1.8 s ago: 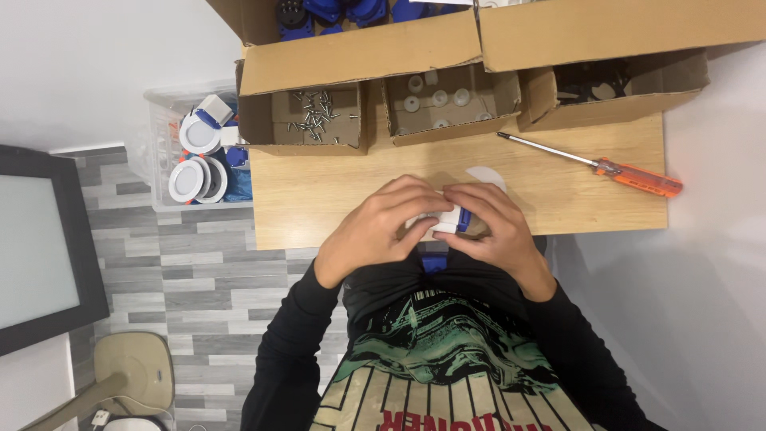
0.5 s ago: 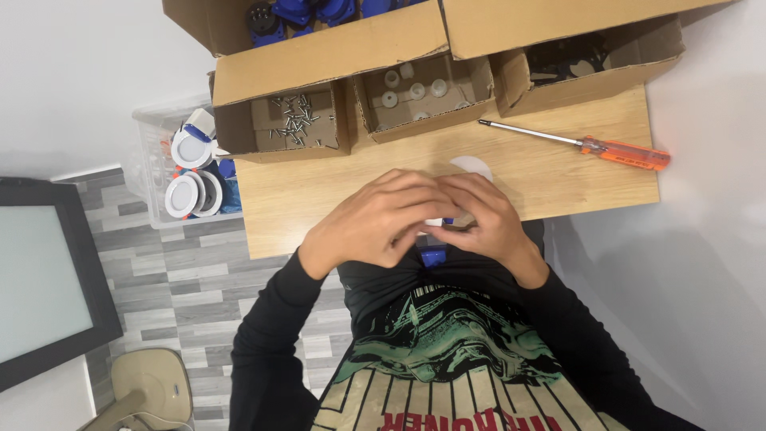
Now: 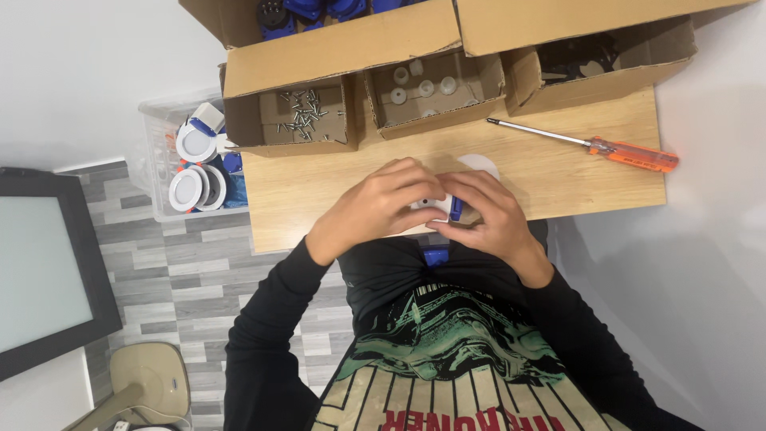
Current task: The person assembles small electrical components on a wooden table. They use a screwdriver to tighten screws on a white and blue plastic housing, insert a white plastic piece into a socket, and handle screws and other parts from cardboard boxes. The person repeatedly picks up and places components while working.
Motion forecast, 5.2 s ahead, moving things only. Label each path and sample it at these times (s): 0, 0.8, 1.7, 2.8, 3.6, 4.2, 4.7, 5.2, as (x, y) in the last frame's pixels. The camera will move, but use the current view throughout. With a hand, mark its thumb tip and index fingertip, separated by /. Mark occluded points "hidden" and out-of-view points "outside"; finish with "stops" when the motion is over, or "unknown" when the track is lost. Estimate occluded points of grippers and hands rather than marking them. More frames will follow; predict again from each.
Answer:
small white plastic cap: hidden hidden hidden (423, 187) (373, 127) hidden hidden hidden
left hand: (447, 215)/(448, 200) (444, 215)/(434, 195) (426, 207)/(438, 210) (421, 190)/(426, 186) (398, 134)/(370, 124) (402, 114)/(407, 104) (410, 130)/(417, 122) (443, 238)/(439, 204)
right hand: (429, 218)/(438, 185) (427, 220)/(436, 185) (426, 220)/(433, 184) (425, 221)/(434, 185) (427, 221)/(434, 185) (429, 222)/(435, 186) (428, 222)/(434, 185) (553, 180)/(566, 156)

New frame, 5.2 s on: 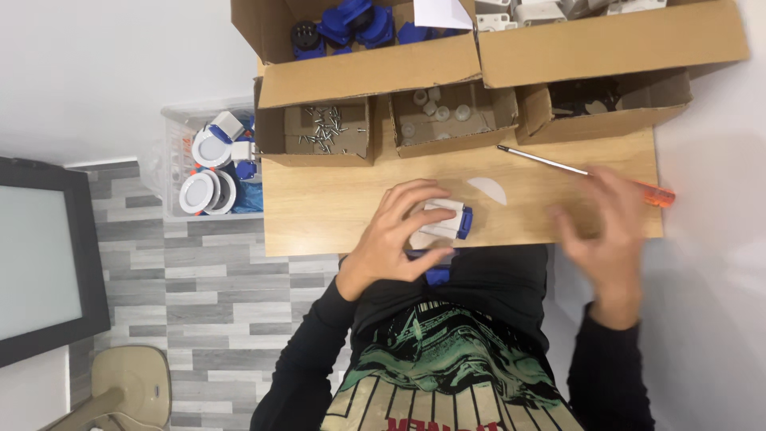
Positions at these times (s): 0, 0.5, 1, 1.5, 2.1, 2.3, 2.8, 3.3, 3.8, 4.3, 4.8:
white and blue socket housing: (446, 219) (439, 212) (433, 195) stops
orange-handled screwdriver: (589, 175) (587, 185) (589, 226) (557, 231) (552, 227) stops
left hand: (455, 249)/(453, 216) (456, 230)/(456, 206) (450, 211)/(440, 178) stops
right hand: (560, 203)/(573, 180) (605, 199)/(605, 183) (639, 243)/(640, 230) (618, 239)/(608, 232) (611, 229)/(599, 224) (608, 224)/(588, 225) (587, 244)/(596, 228) (589, 231)/(589, 223) (594, 221)/(583, 223) (597, 215)/(578, 217) (584, 240)/(589, 212)

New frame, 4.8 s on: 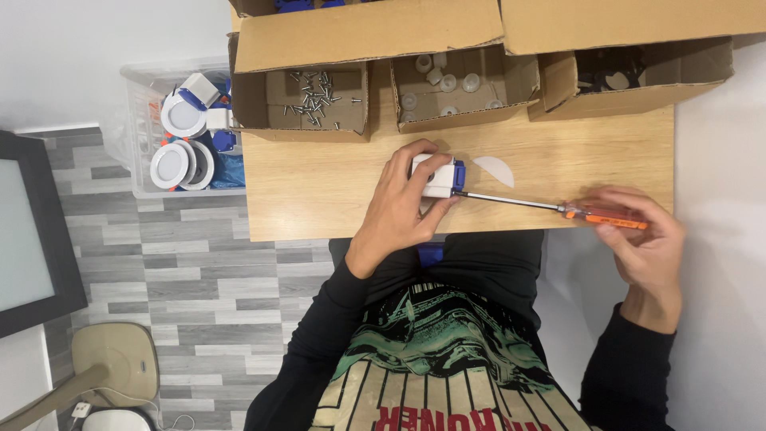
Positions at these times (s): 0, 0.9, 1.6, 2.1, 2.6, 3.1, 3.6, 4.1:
left hand: (457, 196)/(448, 156) (453, 197)/(448, 156) (449, 198)/(445, 153) (448, 196)/(445, 153) (449, 195)/(444, 154) (451, 196)/(444, 153) (453, 194)/(445, 154) (460, 202)/(462, 194)
right hand: (597, 226)/(604, 196) (608, 215)/(605, 205) (611, 216)/(609, 206) (620, 207)/(603, 201) (599, 229)/(615, 205) (604, 232)/(620, 216) (615, 228)/(608, 213) (627, 240)/(622, 219)

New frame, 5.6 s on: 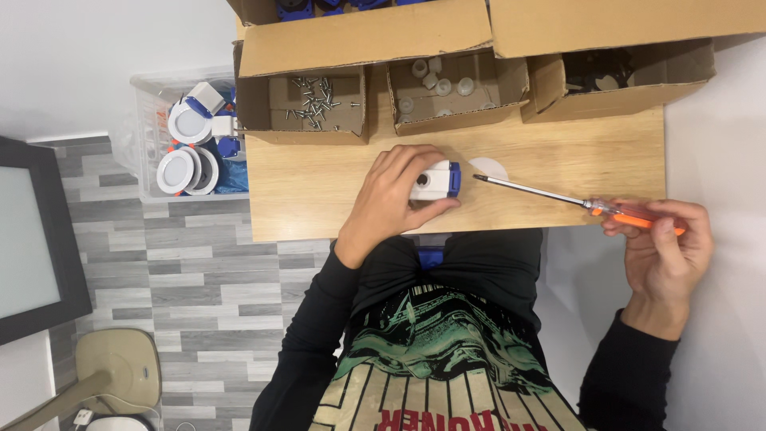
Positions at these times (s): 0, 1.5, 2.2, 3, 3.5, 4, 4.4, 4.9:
orange-handled screwdriver: (584, 204) (557, 211) (554, 214) (551, 218) stops
left hand: (459, 204)/(443, 160) (460, 213)/(452, 175) (460, 212)/(452, 176) (460, 212)/(452, 176) (461, 212)/(453, 176) (461, 212)/(453, 176) stops
right hand: (663, 218)/(652, 208) (629, 213)/(616, 207) (594, 234)/(604, 211) (603, 206)/(585, 211) (590, 235)/(605, 219) (593, 229)/(601, 215) (599, 219)/(596, 210) (608, 211)/(594, 210)

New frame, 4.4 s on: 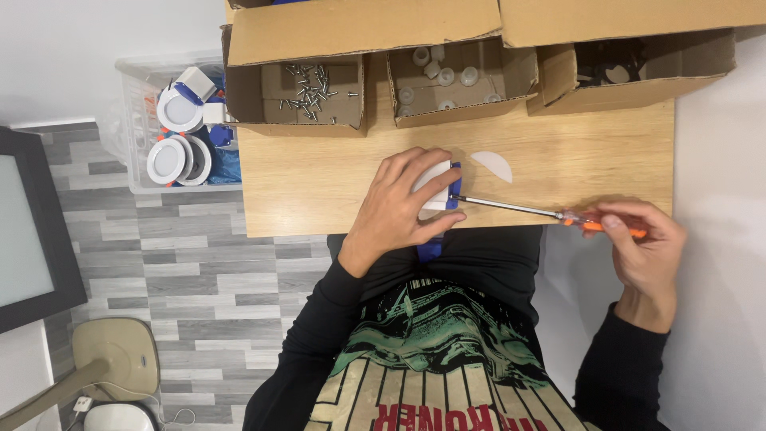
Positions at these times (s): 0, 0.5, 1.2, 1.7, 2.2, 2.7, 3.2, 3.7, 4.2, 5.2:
orange-handled screwdriver: (558, 215) (560, 217) (559, 218) (562, 214) (564, 215) (562, 214) (562, 209) (572, 212) (583, 203) (585, 198)
small metal screw: (452, 198) (453, 197) (453, 198) (454, 197) (454, 197) (454, 197) (454, 197) (457, 196) (366, 123) hidden
left hand: (466, 213)/(457, 175) (460, 208)/(463, 173) (450, 203)/(461, 173) (449, 201)/(462, 173) (449, 200)/(462, 172) (448, 197)/(461, 173) (447, 197)/(462, 172) (461, 196)/(463, 175) (364, 138)/(356, 131) (463, 207)/(449, 161)
right hand: (605, 216)/(602, 207) (614, 209)/(599, 206) (612, 210)/(599, 212) (604, 227)/(612, 211) (612, 227)/(617, 214) (611, 214)/(606, 209) (610, 221)/(608, 196) (631, 226)/(624, 217) (642, 227)/(637, 209) (660, 217)/(654, 207)

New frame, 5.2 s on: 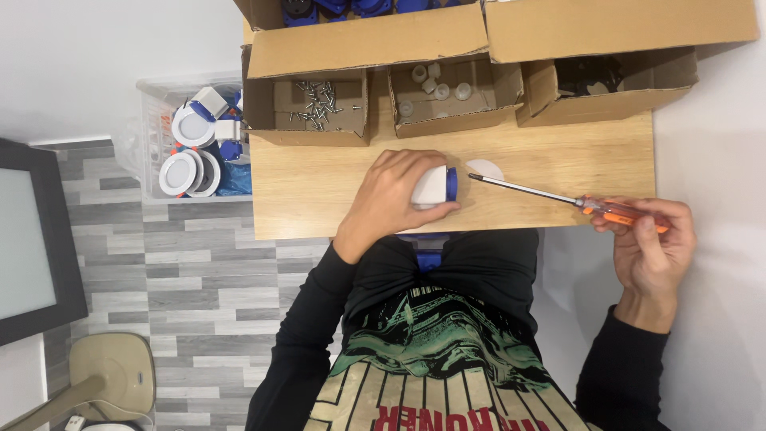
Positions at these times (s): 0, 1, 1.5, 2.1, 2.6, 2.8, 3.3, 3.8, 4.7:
orange-handled screwdriver: (574, 201) (562, 221) (557, 222) (552, 224) stops
left hand: (459, 206)/(446, 164) (456, 214)/(449, 196) (453, 210)/(451, 197) (446, 207)/(456, 196) (447, 206)/(457, 195) stops
right hand: (644, 217)/(639, 208) (632, 229)/(622, 220) (624, 228)/(614, 219) (598, 235)/(597, 218) (599, 219)/(582, 215) (592, 232)/(595, 217) (598, 219)/(587, 221) (605, 234)/(595, 210) (599, 210)/(589, 210)

